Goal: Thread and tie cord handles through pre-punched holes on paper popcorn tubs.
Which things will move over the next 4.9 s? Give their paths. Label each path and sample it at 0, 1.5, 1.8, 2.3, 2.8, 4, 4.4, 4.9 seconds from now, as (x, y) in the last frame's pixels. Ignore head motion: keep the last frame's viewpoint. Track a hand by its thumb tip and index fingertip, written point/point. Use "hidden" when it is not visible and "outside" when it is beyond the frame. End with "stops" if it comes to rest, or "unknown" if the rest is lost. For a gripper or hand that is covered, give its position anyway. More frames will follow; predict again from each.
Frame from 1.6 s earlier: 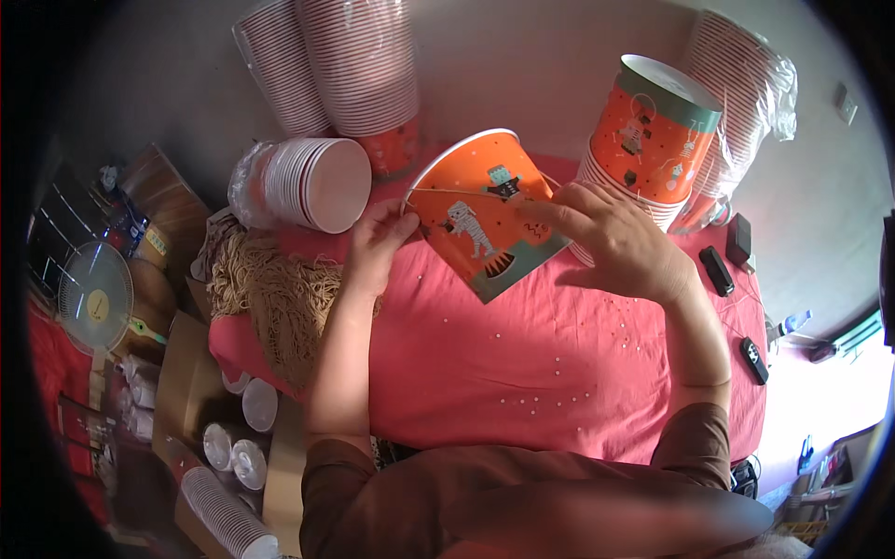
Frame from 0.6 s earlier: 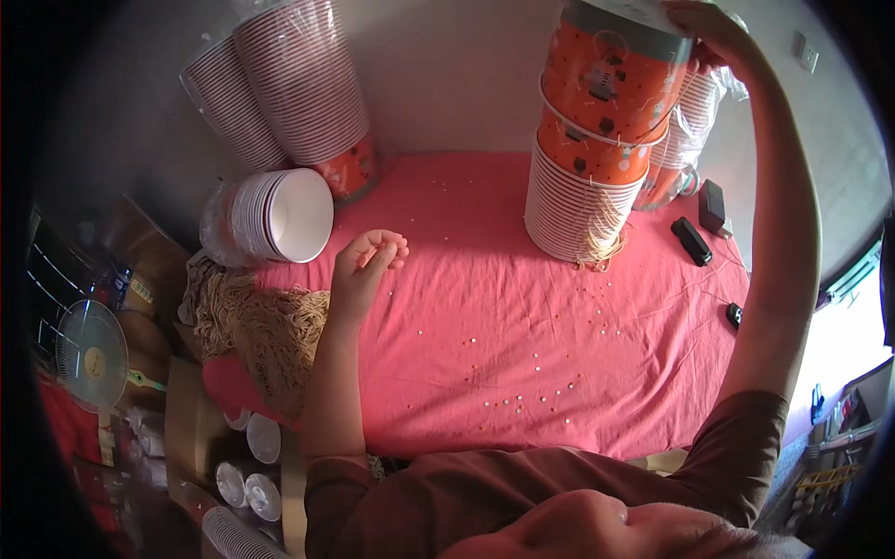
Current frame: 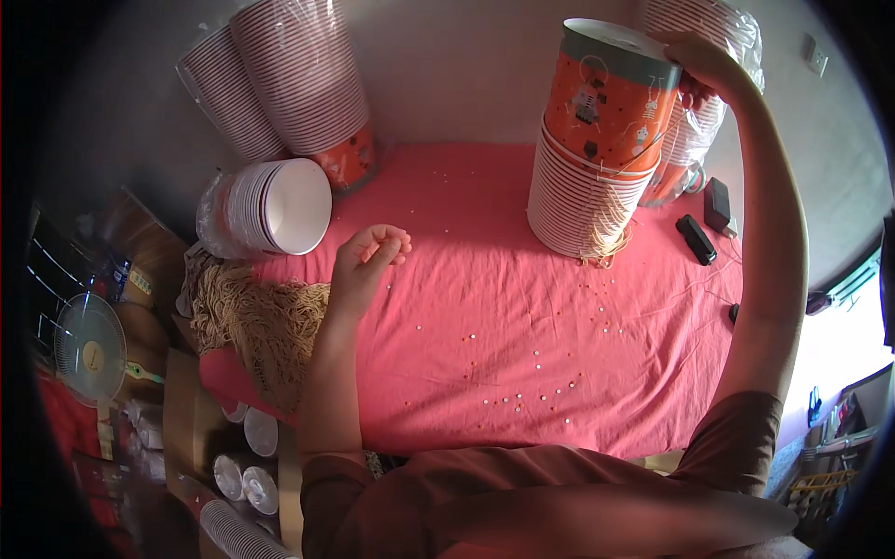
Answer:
orange paper popcorn tub: (294, 207) (295, 208) (294, 210) (310, 217) (369, 224) (389, 220) (381, 228) (382, 227)
orange paper popcorn tub: hidden hidden hidden (278, 199) (323, 207) (320, 196) stops
left hand: (396, 240)/(403, 237) (282, 236)/(272, 239) (284, 241)/(278, 247) (289, 249)/(280, 249) (347, 246)/(334, 237) (339, 255)/(326, 194) (324, 244)/(323, 190) (323, 238)/(313, 191)
right hand: (671, 51)/(645, 37) (423, 311)/(414, 300) (427, 318)/(417, 307) (427, 318)/(416, 308) (424, 302)/(401, 266) (428, 267)/(418, 260) (427, 273)/(427, 271) (435, 262)/(423, 252)

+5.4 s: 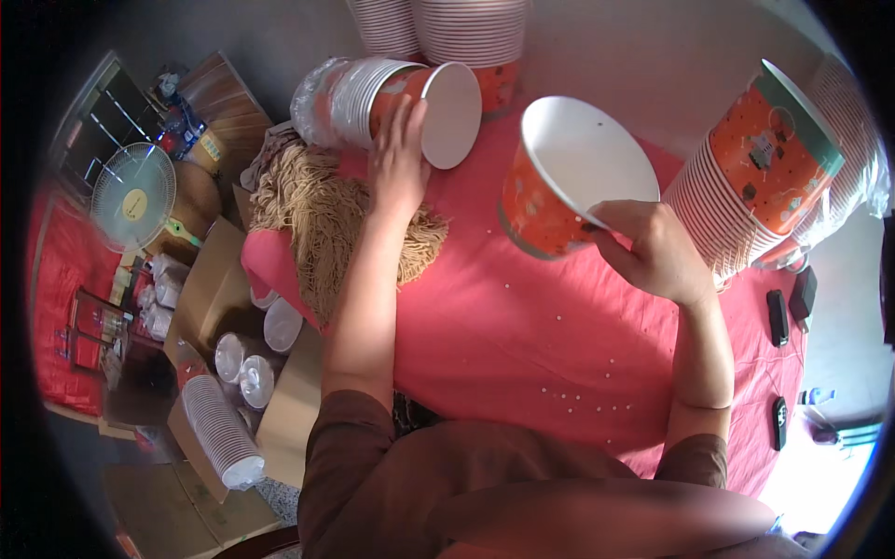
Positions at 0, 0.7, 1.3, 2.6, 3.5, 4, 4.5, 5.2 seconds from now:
orange paper popcorn tub: (571, 182) (595, 235) (595, 237) (595, 236) (600, 215) stops
tan cord: hidden hidden hidden hidden (549, 285) (545, 252) (549, 250) (558, 244)
left hand: (422, 152)/(422, 100) (422, 214)/(420, 208) (428, 232)/(427, 226) (407, 211)/(407, 202) (529, 280)/(528, 277) (536, 255)/(529, 254) (537, 256)/(536, 250) (547, 253)/(539, 250)
right hand: (603, 237)/(593, 226) (578, 313)/(577, 289) (575, 308)/(574, 284) (573, 310)/(574, 283) (562, 277)/(575, 241) (586, 246)/(580, 235) (578, 249)/(578, 242) (571, 244)/(563, 237)

